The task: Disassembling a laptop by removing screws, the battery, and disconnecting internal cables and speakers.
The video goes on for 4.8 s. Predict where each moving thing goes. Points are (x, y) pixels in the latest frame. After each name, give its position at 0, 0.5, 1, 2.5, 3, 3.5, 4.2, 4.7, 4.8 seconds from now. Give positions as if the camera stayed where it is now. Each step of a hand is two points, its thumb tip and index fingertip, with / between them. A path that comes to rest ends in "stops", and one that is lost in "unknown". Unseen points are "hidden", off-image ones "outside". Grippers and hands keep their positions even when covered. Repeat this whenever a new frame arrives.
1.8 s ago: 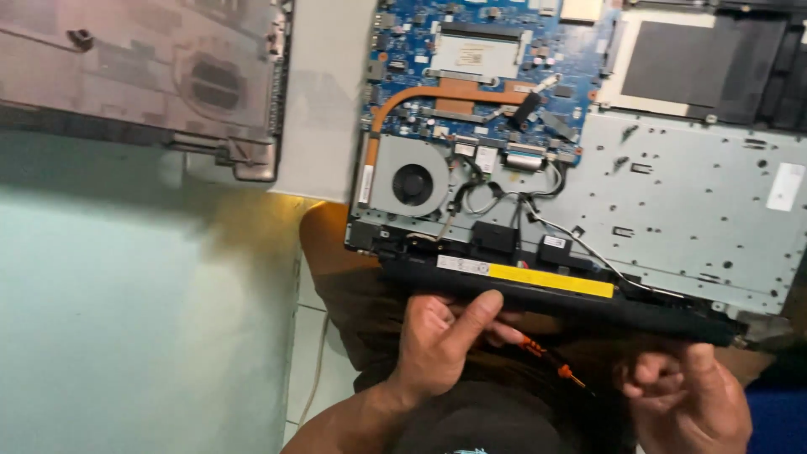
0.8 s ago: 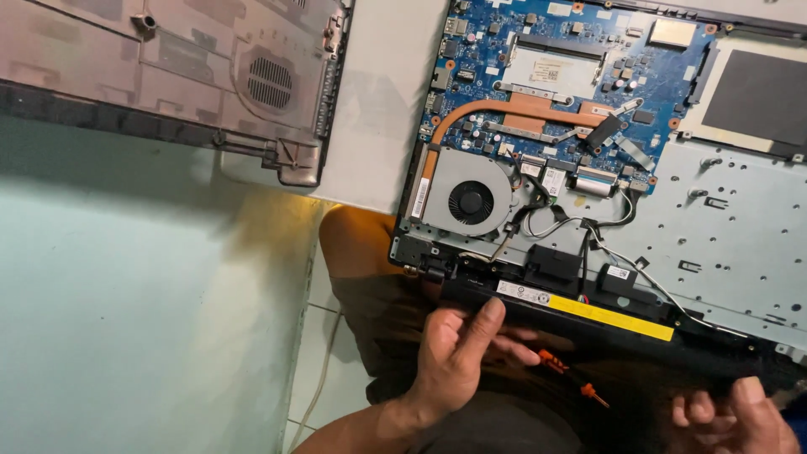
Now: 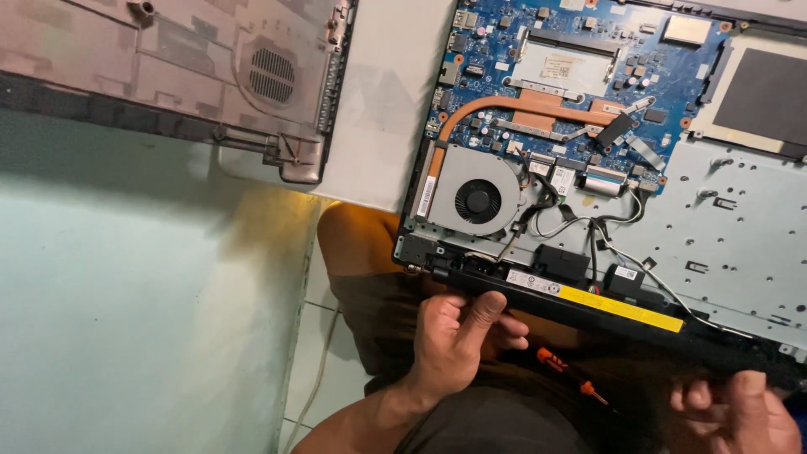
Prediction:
black battery with yellow label: (615, 325) (613, 326) (610, 314) (613, 352) (607, 327) (634, 356) (626, 333) (641, 335) (642, 334)
opened laptop with blue motherboard: (656, 177) (654, 181) (653, 178) (650, 203) (645, 189) (673, 208) (664, 190) (681, 189) (681, 188)
left hand: (499, 301)/(509, 324) (504, 300)/(511, 333) (497, 298)/(507, 329) (549, 316)/(527, 355) (548, 316)/(560, 313) (549, 312)/(566, 304) (575, 311)/(593, 295) (582, 307)/(606, 304) (580, 307)/(603, 305)
right hand: (760, 378)/(722, 377) (748, 381)/(714, 399) (732, 368)/(694, 393) (764, 388)/(734, 383) unknown

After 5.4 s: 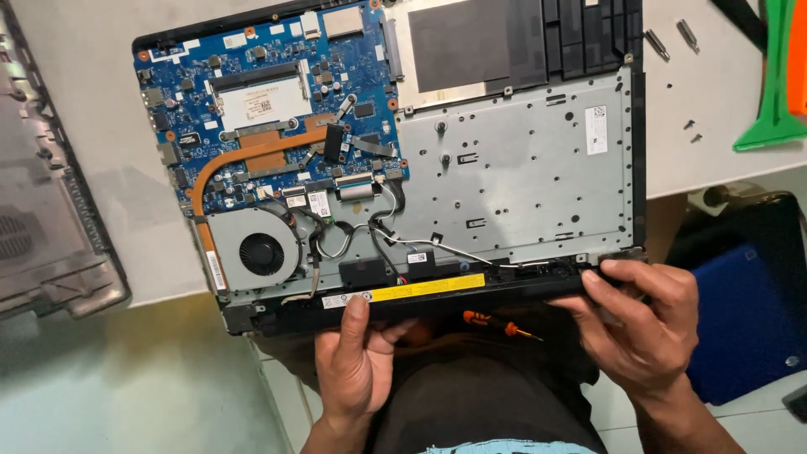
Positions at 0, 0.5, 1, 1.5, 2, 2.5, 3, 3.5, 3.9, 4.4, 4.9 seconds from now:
black battery with yellow label: (426, 299) (420, 293) (427, 293) (427, 298) (435, 301) (421, 297) (436, 292) (422, 298) (427, 309) (418, 311) (422, 328)
left hand: (353, 306)/(383, 290) (366, 303)/(374, 273) (376, 303)/(396, 274) (443, 296)/(455, 265) (449, 306)/(461, 295) (321, 310)/(314, 296) (306, 318)/(274, 317) (307, 319)/(281, 309) (334, 327)/(310, 320) (339, 325)/(333, 315) (348, 340)/(334, 324)
right hand: (563, 292)/(586, 281) (708, 205)/(736, 193) (717, 139)/(730, 143) (682, 222)/(701, 218) (667, 239)/(689, 243) (569, 281)/(581, 299) (585, 268)/(602, 293) (560, 282)/(575, 299) (569, 295)/(584, 322) (649, 262)/(669, 272) (606, 272)/(611, 279)

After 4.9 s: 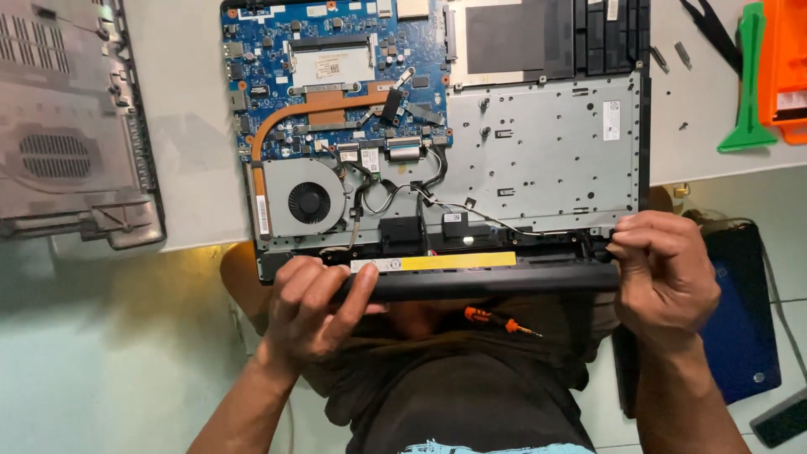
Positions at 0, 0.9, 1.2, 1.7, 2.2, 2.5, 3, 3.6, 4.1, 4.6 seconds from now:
black battery with yellow label: (456, 277) (471, 188) (474, 198) (477, 194) (468, 188) (460, 176) (444, 138) (436, 128) (436, 111) (428, 113)
opened laptop with blue motherboard: (448, 132) (439, 122) (438, 134) (449, 143) (443, 141) (439, 131) (435, 117) (438, 112) (457, 96) (462, 102)
left hand: (383, 291)/(376, 269) (368, 235)/(345, 200) (364, 249)/(342, 212) (362, 253)/(338, 216) (361, 248)/(336, 213) (360, 236)/(333, 207) (360, 211)/(329, 183) (360, 204)/(330, 176) (363, 191)/(334, 165) (366, 193)/(339, 162)
right hand: (615, 237)/(621, 240) (574, 250)/(581, 240) (588, 260)/(593, 259) (587, 261)/(591, 264) (575, 249)/(584, 252) (573, 248)/(584, 243) (576, 239)/(578, 228) (587, 247)/(589, 219) (580, 237)/(602, 223) (567, 240)/(597, 214)

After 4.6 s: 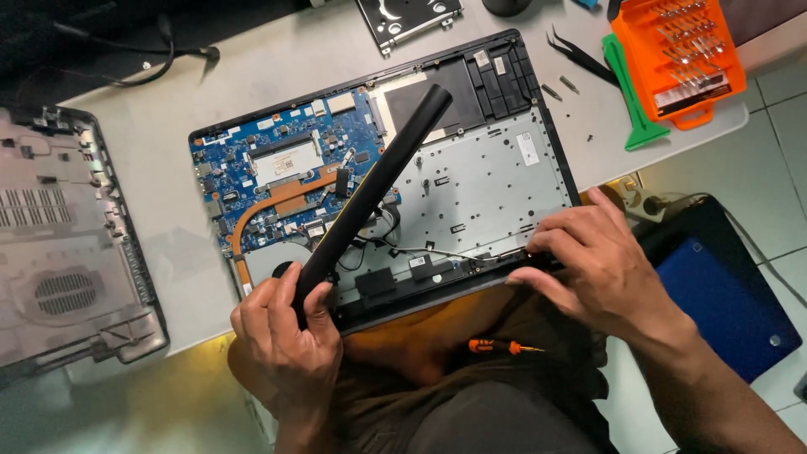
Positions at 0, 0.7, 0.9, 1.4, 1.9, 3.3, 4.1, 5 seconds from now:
black battery with yellow label: (363, 204) (356, 196) (355, 197) (337, 196) (301, 200) (364, 278) (333, 271) (333, 271)
opened laptop with blue motherboard: (392, 187) (393, 184) (397, 184) (391, 196) (391, 196) (391, 196) (441, 151) (441, 156)
left hand: (325, 284)/(296, 264) (320, 285)/(294, 266) (317, 282)/(294, 266) (304, 293)/(290, 278) (270, 299)/(270, 298) (260, 310)/(261, 292) (310, 315)/(300, 305) (321, 316)/(318, 308)
right hand: (517, 279)/(533, 250) (537, 256)/(536, 247) (532, 261)/(533, 247) (603, 149)/(608, 132) (611, 130)/(622, 136) (503, 306)/(504, 295) (341, 328)/(328, 322) (350, 314)/(333, 315)

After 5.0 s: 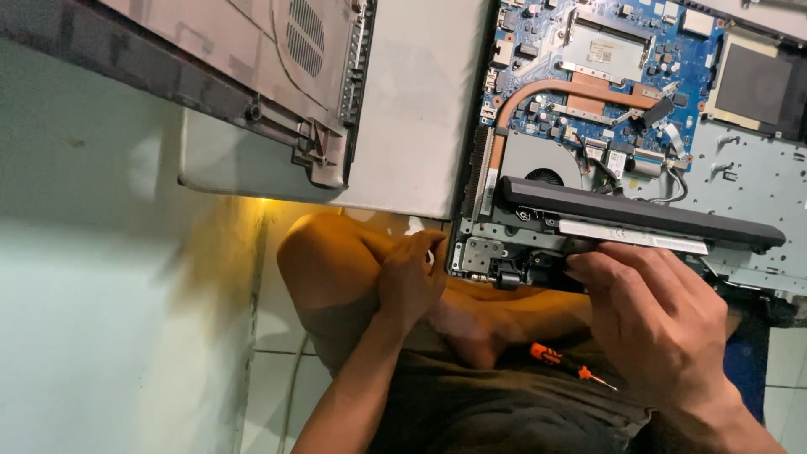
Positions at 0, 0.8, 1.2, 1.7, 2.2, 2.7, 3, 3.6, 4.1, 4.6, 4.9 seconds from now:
black battery with yellow label: (639, 217) (639, 217) (639, 217) (639, 217) (639, 217) (639, 217) (639, 217) (639, 217) (660, 207) (661, 292) (602, 281)
opened laptop with blue motherboard: (687, 161) (689, 163) (688, 158) (678, 160) (704, 147) stops
left hand: (441, 249)/(442, 240) (441, 250)/(443, 239) (441, 248)/(442, 237) (435, 260)/(438, 238) (549, 297)/(545, 299) (571, 244)/(551, 249) (578, 262)/(567, 249) (583, 259)/(564, 258) (610, 250)/(669, 163) (591, 275)/(632, 269) (606, 361)/(576, 320)
right hand: (595, 269)/(584, 260) (580, 284)/(581, 262) (568, 279)/(584, 260) (571, 268)/(584, 261) (707, 265)/(746, 247) (737, 324)/(761, 311) (753, 331)/(782, 323) (746, 341)/(768, 326) (732, 254)/(729, 187) (732, 309)/(766, 289) (687, 327)/(741, 311)

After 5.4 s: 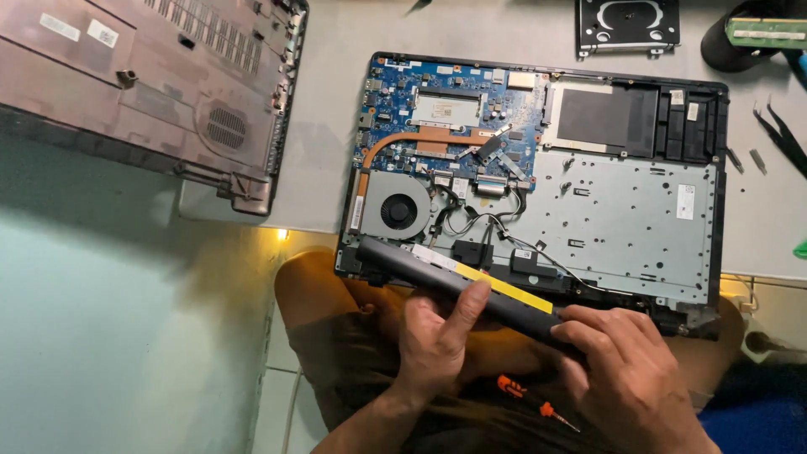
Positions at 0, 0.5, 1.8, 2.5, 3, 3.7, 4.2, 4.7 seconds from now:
black battery with yellow label: (479, 298) (470, 285) (478, 289) (495, 291) (486, 294) stops
opened laptop with blue motherboard: (535, 180) (535, 180) (557, 172) (566, 180) (542, 180) (553, 191) (549, 191) (563, 187)
left hand: (482, 291)/(487, 316) (465, 283)/(477, 278) (478, 308)/(450, 281) (484, 311)/(456, 287) (463, 334)/(446, 324) (655, 309)/(671, 289) (644, 316)/(674, 292) (666, 324)/(702, 294)
right hand: (559, 360)/(564, 329) (666, 325)/(682, 296) (670, 329)/(716, 315) (678, 336)/(712, 313) (640, 334)/(681, 318) (680, 328)/(714, 330) (676, 343)/(712, 310) (592, 378)/(594, 358)

